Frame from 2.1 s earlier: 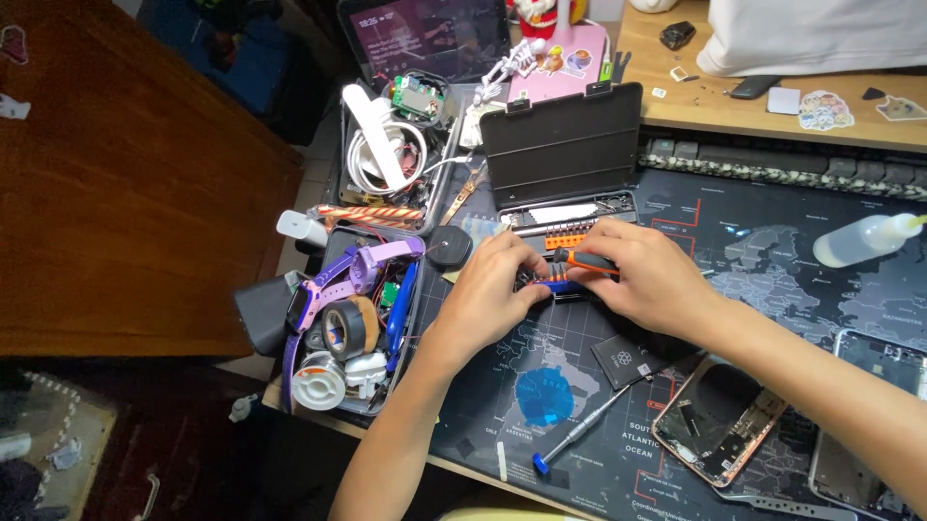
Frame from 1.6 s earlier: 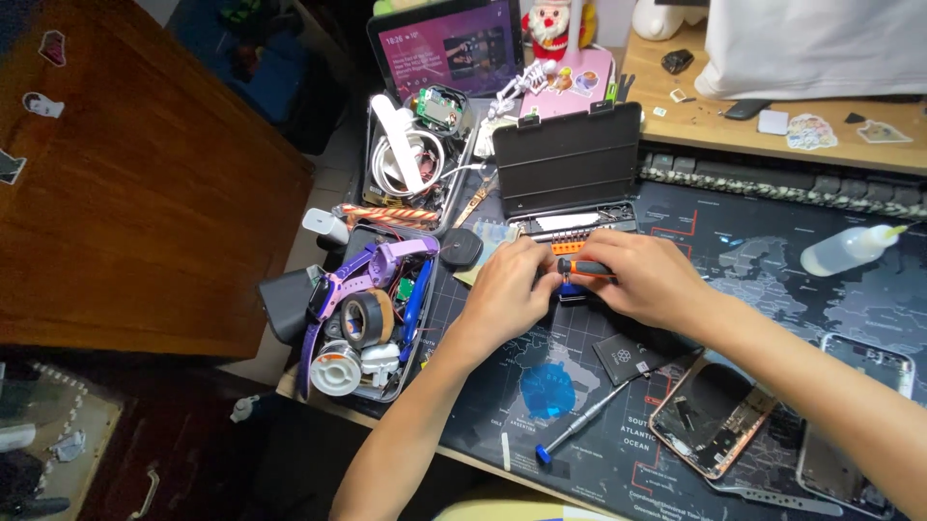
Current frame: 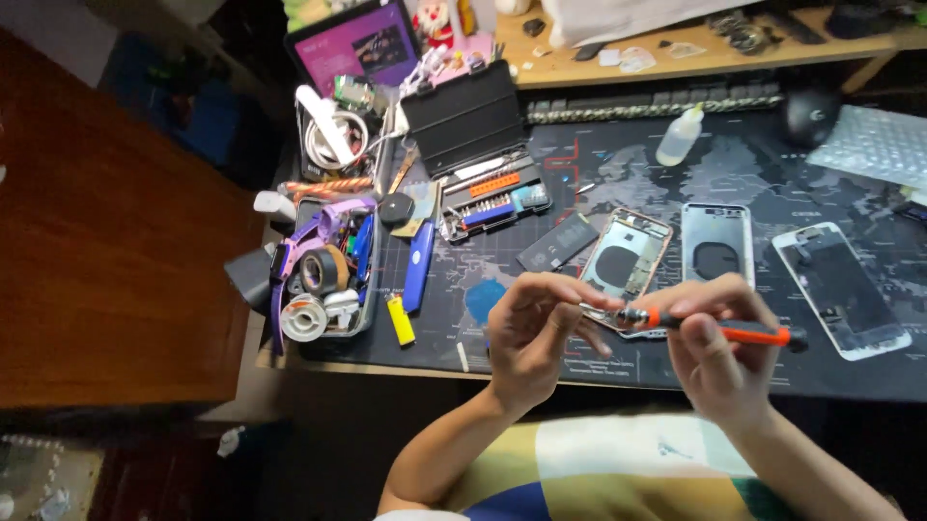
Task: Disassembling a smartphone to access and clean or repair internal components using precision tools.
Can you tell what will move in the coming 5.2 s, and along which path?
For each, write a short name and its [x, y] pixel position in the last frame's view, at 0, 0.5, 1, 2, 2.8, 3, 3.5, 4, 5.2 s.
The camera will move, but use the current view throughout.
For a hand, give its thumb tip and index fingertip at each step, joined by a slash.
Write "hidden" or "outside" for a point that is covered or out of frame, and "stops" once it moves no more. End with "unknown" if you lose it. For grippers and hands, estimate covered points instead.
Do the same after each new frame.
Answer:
orange and black screwdriver: [713, 326] [710, 343] [694, 327] [716, 283] [640, 284] [636, 282] [653, 340] [619, 285] [637, 296]
small metal screwdriver bit: [605, 313] [602, 318] [589, 297] [623, 290] hidden hidden hidden hidden hidden
left hand: [569, 307]/[576, 303] [572, 315]/[585, 312] [564, 296]/[572, 293] [611, 298]/[609, 290] [599, 300]/[587, 280] [598, 298]/[586, 280] [594, 294]/[585, 283] [591, 297]/[583, 289] [591, 303]/[585, 285]
right hand: [694, 323]/[680, 315] [692, 350]/[676, 334] [661, 333]/[656, 326] [677, 289]/[662, 286] [619, 299]/[643, 265] [612, 301]/[639, 267] [650, 361]/[640, 334] [624, 298]/[605, 288] [629, 321]/[610, 294]

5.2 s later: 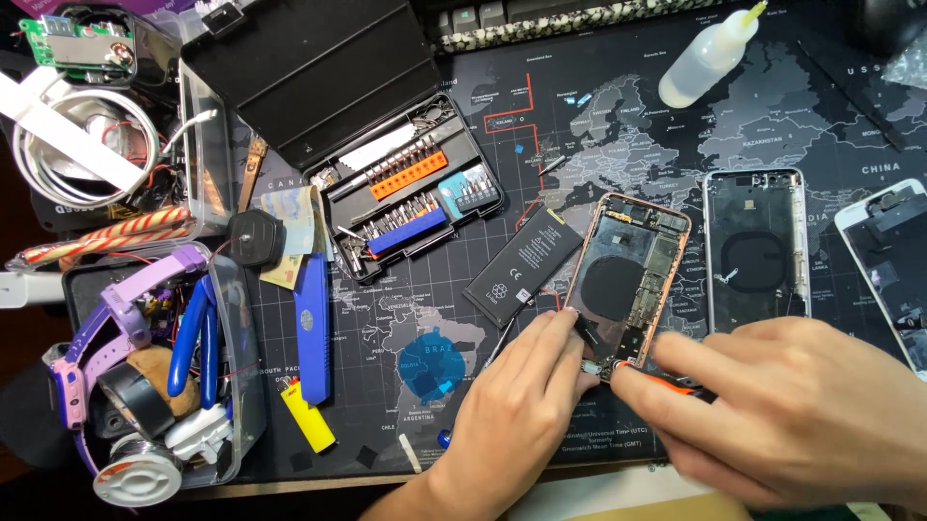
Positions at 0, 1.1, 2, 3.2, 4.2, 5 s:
orange and black screwdriver: [669, 384] [814, 325] outside [845, 242] outside outside
small metal screwdriver bit: hidden [689, 343] [890, 300] [739, 282] [872, 230] [864, 295]
rose gold phone housing: [626, 284] [635, 287] [653, 283] [643, 286] [635, 282] [635, 282]
left hand: [588, 367]/[577, 344] [615, 335]/[601, 335] [766, 342]/[745, 340] [613, 333]/[617, 315] [786, 435]/[776, 414] [859, 307]/[844, 301]
right hand: [661, 427]/[624, 379] [810, 310]/[780, 307] outside outside/[901, 225] outside outside

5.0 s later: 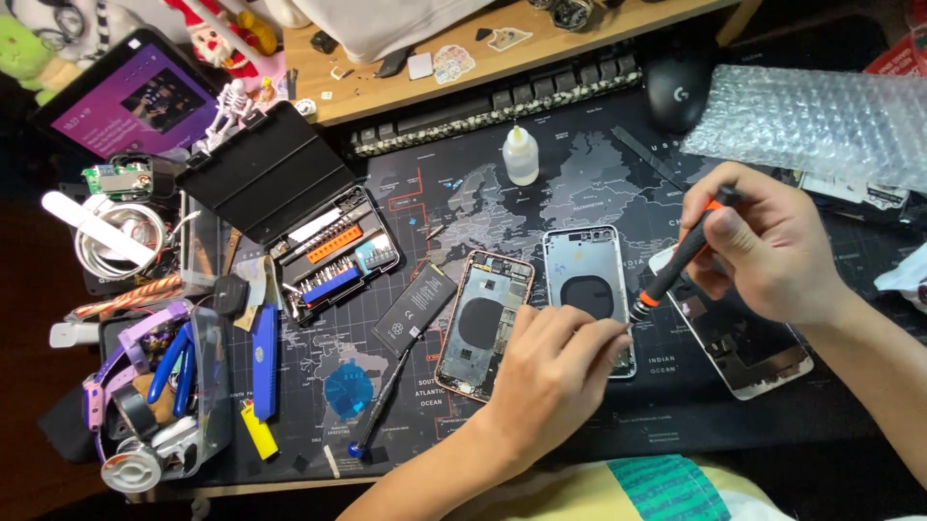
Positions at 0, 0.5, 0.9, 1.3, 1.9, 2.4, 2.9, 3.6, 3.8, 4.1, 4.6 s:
orange and black screwdriver: [685, 250] [719, 239] [708, 252] stops
left hand: [624, 335]/[614, 330] [567, 339]/[558, 338] [575, 343]/[567, 346] [563, 337]/[562, 345] [550, 338]/[556, 359] [599, 351]/[601, 364] [580, 346]/[584, 332] [571, 345]/[573, 362] [598, 352]/[600, 364] [597, 350]/[601, 361] [608, 351]/[608, 370]
right hand: [712, 218]/[690, 227] [745, 207]/[716, 215] [717, 231]/[701, 232] [718, 227]/[701, 230] stops

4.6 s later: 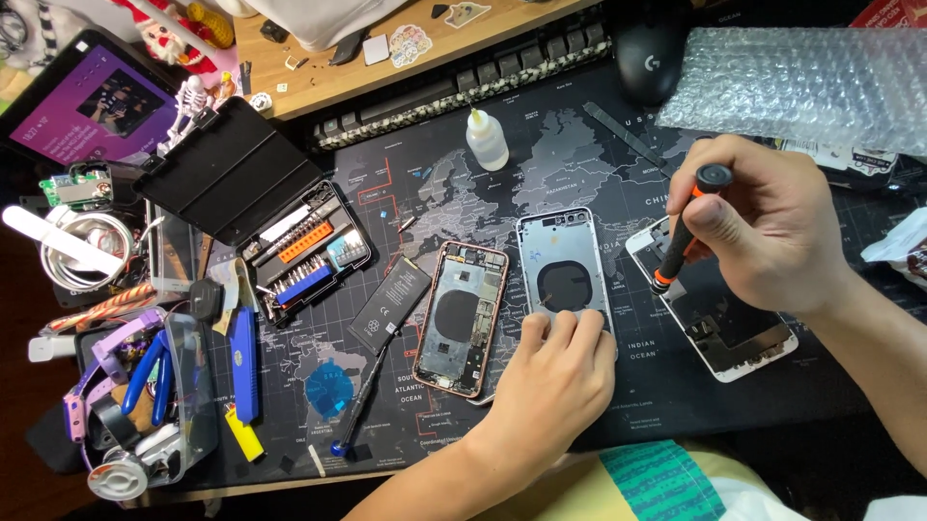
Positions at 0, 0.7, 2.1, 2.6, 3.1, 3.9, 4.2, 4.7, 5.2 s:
orange and black screwdriver: [684, 234] [689, 222] hidden hidden [612, 359] [583, 387] [585, 392] [597, 398] [770, 297]
small metal screwdriver bit: hidden hidden hidden hidden [535, 358] [520, 378] [521, 383] [531, 388] hidden
left hand: [586, 341]/[587, 360] [611, 338]/[595, 342] [439, 304]/[446, 314] [524, 459]/[523, 473] [457, 407]/[450, 380] [451, 406]/[410, 397] [457, 404]/[404, 368] [458, 400]/[398, 369] [467, 402]/[436, 381]

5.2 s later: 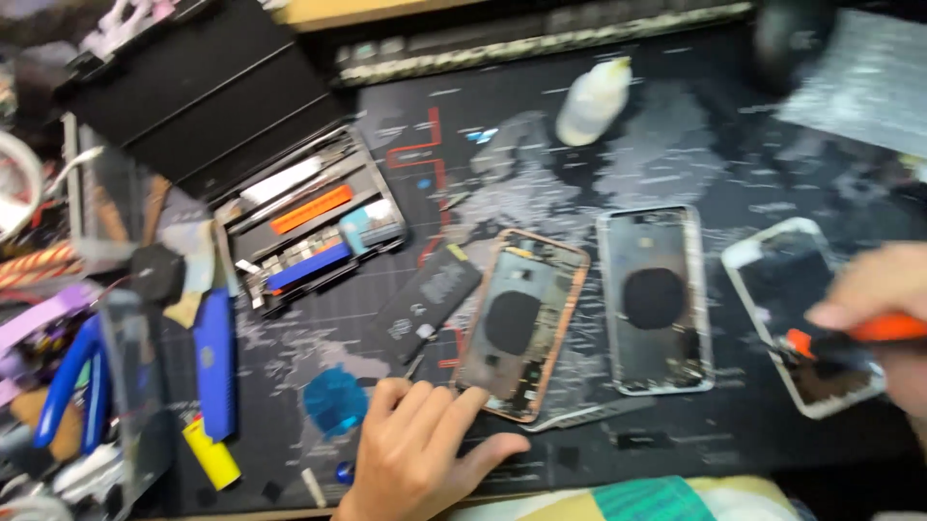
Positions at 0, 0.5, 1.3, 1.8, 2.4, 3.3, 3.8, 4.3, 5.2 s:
orange and black screwdriver: [866, 336] [811, 337] [779, 390] outside [902, 254] [880, 382] [896, 375] [887, 392] [773, 332]
small metal screwdriver bit: hidden hidden hidden [792, 334] [764, 363] [715, 415] [722, 417] hidden hidden
left hand: [526, 439]/[479, 406] [661, 447]/[624, 418] [662, 399]/[650, 402] [491, 337]/[505, 349] [431, 177]/[409, 180] [667, 397]/[653, 398] [663, 389]/[652, 406] [674, 403]/[650, 391] [673, 398]/[682, 377]
right hand: [885, 346]/[826, 321] [838, 343]/[811, 289] [810, 412]/[808, 370] outside outside outside outside [894, 440]/outside [798, 308]/[885, 331]

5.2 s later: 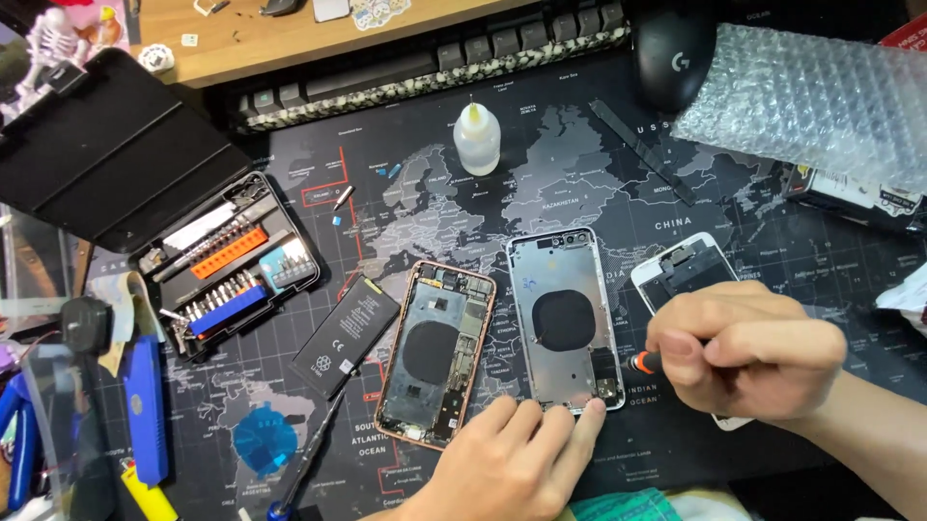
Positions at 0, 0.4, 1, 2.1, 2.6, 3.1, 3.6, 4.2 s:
orange and black screwdriver: [655, 362] [636, 350] [623, 352] hidden hidden [627, 367] [643, 366] [664, 365]
left hand: [588, 423]/[597, 401] [586, 431]/[598, 405] [584, 433]/[599, 405] [572, 437]/[600, 404] [585, 437]/[585, 414] [591, 442]/[587, 421] [567, 416]/[519, 417] [572, 412]/[543, 383]
right hand: [674, 337]/[753, 358] [655, 341]/[725, 363] [610, 365]/[683, 374] [595, 394]/[594, 362] [596, 427]/[599, 375] [631, 418]/[604, 384] [621, 391]/[603, 372] [651, 370]/[628, 353]

